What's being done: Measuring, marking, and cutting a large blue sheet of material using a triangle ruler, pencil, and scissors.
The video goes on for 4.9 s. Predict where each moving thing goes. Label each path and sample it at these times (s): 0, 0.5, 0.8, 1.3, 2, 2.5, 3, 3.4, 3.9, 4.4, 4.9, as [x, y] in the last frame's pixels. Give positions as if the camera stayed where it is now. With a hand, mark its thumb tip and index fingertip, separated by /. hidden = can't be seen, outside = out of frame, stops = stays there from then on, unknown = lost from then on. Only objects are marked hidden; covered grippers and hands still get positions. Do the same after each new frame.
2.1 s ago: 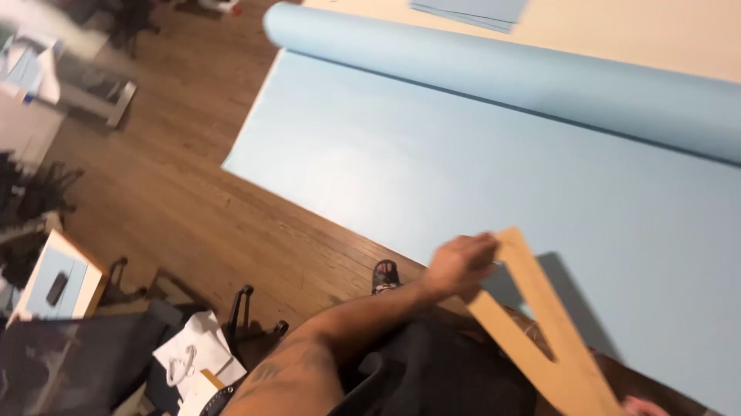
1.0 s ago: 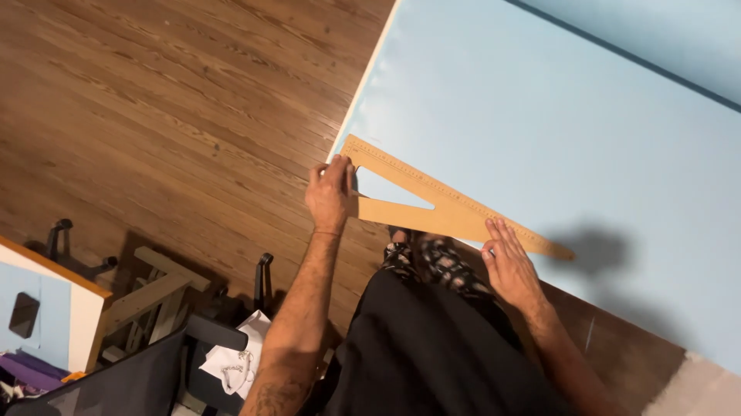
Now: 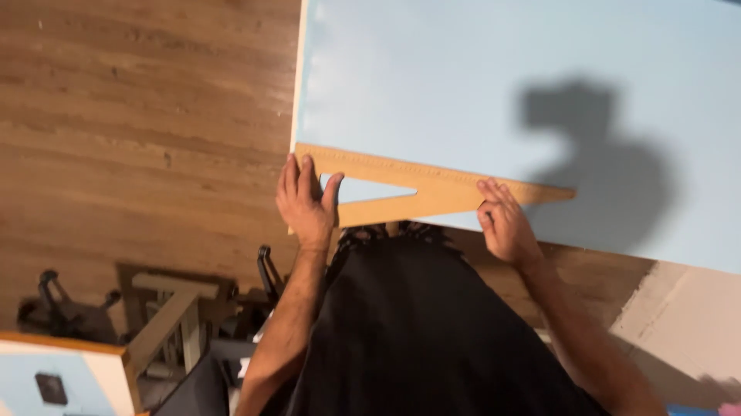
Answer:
wooden triangle ruler: [417, 191] [417, 190] [419, 190] [418, 189] [412, 190] [400, 196] [414, 194] [419, 194] [447, 202] [497, 212] [506, 212]
left hand: [343, 175]/[309, 156] [345, 176]/[310, 159] [345, 177]/[310, 159] [345, 176]/[310, 161] [342, 176]/[307, 160] [334, 177]/[304, 161] [336, 181]/[308, 166] [345, 179]/[312, 163] [376, 187]/[345, 174] [428, 197]/[403, 184] [436, 197]/[419, 188]
right hand: [476, 214]/[479, 210] [477, 214]/[481, 210] [480, 213]/[483, 210] [487, 201]/[487, 198] [433, 163]/[443, 162] [328, 156]/[329, 147] [336, 158]/[334, 152] [470, 174]/[465, 169] [553, 241]/[555, 237] [602, 246]/[603, 244] [610, 246]/[614, 246]

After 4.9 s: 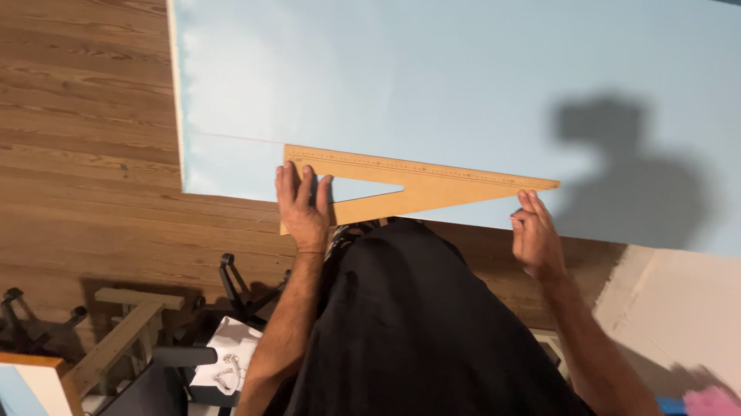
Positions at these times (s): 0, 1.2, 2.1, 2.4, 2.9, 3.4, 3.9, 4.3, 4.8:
wooden triangle ruler: [404, 188] [412, 187] [403, 186] [410, 192] [495, 217] [579, 213] [589, 209] [574, 207] [590, 210]
left hand: [332, 176]/[313, 167] [337, 174]/[318, 166] [331, 178]/[311, 167] [327, 183]/[316, 175] [410, 199]/[408, 190] [488, 197]/[487, 191] [499, 195]/[498, 188] [496, 195]/[493, 189] [528, 199]/[506, 191]
right hand: [513, 219]/[517, 219] [547, 174]/[550, 175] [331, 154]/[333, 149] [300, 180]/[304, 173] [567, 246]/[567, 244] [663, 245]/[663, 244] [681, 230]/[679, 228] [682, 197]/[688, 199] [663, 194]/[662, 195]

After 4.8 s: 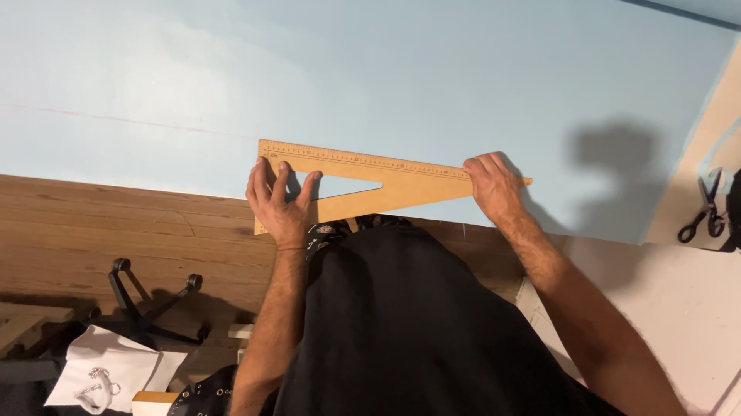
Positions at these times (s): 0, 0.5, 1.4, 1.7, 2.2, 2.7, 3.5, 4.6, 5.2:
wooden triangle ruler: [383, 184] [380, 192] [437, 194] [493, 206] [536, 204] [544, 205] [540, 202] [535, 200] [544, 201]
left hand: [317, 173]/[287, 164] [321, 176]/[288, 166] [354, 187]/[343, 180] [406, 195]/[399, 185] [451, 196]/[450, 186] [459, 194]/[457, 185] stops
right hand: [465, 168]/[466, 170] [343, 152]/[344, 153] [466, 223]/[470, 220] [527, 223]/[527, 222] [569, 227]/[568, 226] [581, 228]/[579, 226] [601, 195]/[601, 193] [522, 178]/[520, 176] [494, 174]/[488, 171]

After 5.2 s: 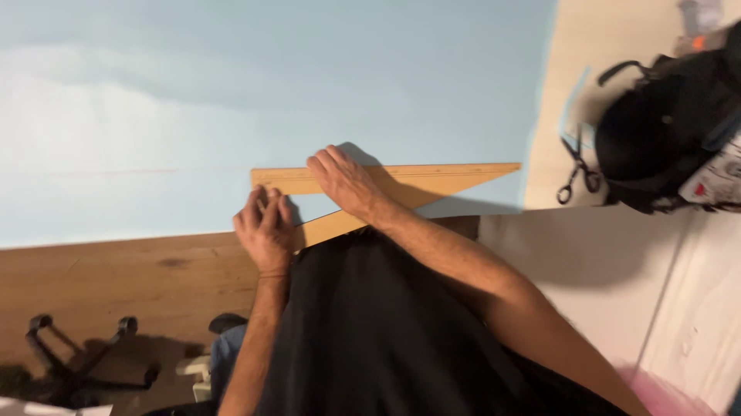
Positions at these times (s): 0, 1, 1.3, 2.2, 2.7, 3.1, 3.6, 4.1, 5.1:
wooden triangle ruler: [377, 190] [378, 208] [379, 209] [138, 299] outside outside outside outside outside
small pink marking chalk: hidden hidden hidden [278, 209] hidden hidden hidden outside outside
left hand: [280, 196]/[276, 190] [284, 201]/[271, 192] [291, 211]/[256, 197] outside outside outside outside outside outside
right hand: [324, 170]/[314, 167] [574, 177]/[572, 174] [500, 201]/[499, 199] [284, 216]/[284, 206] [52, 242]/[58, 231] [4, 202]/[13, 194] outside outside outside

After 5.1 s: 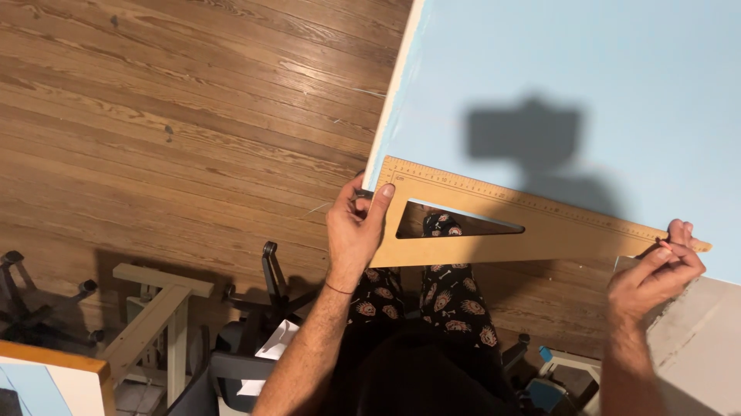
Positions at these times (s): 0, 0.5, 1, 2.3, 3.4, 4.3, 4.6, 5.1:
wooden triangle ruler: [526, 229] [459, 327] [377, 231] [639, 177] [677, 188] [653, 172] [650, 169] [642, 165]
small pink marking chalk: [663, 245] [542, 296] [444, 337] hidden outside [727, 242] [713, 231] [648, 213]
left hand: [387, 193]/[369, 177] [344, 231]/[322, 211] unknown
right hand: [669, 253]/[666, 248] [569, 347]/[558, 338] [448, 343]/[451, 328] outside outside [736, 247]/[732, 244] [710, 235]/[717, 229] [642, 215]/[660, 211]

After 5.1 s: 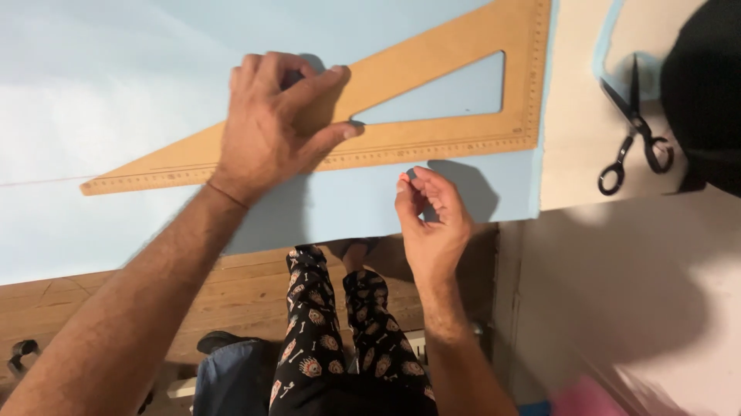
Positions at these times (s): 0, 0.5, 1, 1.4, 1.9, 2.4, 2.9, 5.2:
wooden triangle ruler: [350, 118] [337, 112] [326, 107] [321, 105] [318, 102] [321, 106] [338, 126] [247, 136]
small pink marking chalk: [405, 178] [370, 168] [328, 169] [325, 167] [325, 182] [326, 168] [558, 145] [464, 162]
left hand: [356, 132]/[336, 66] [296, 120]/[273, 69] [292, 149]/[280, 73] [287, 147]/[278, 73] [285, 145]/[276, 72] [287, 147]/[279, 73] [184, 194]/[134, 131] unknown
right hand: [403, 183]/[416, 171] [368, 175]/[375, 165] [333, 173]/[329, 177] [335, 171]/[325, 183] [331, 182]/[325, 193] [336, 171]/[328, 183] [557, 145]/[559, 153] [469, 159]/[473, 158]

